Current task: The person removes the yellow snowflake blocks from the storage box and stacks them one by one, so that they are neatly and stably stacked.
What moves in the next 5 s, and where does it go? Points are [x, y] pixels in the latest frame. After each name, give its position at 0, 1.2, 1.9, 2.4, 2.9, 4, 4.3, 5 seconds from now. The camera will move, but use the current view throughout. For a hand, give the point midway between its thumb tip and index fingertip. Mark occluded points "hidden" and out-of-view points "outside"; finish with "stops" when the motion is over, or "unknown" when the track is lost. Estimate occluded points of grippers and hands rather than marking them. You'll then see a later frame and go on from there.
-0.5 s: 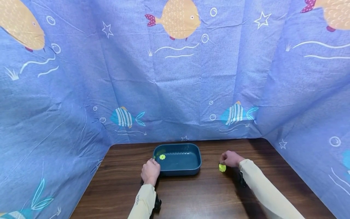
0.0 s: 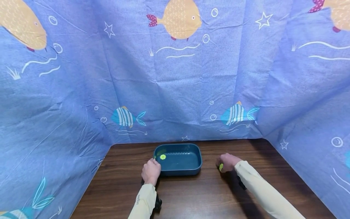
yellow snowflake block: [163, 157] [163, 157] [163, 157] [169, 159] [178, 161] [206, 143] [218, 149] [224, 164]
right hand: [222, 171] [202, 148] [167, 159] [172, 165] [179, 163] [207, 143] [220, 149] [226, 165]

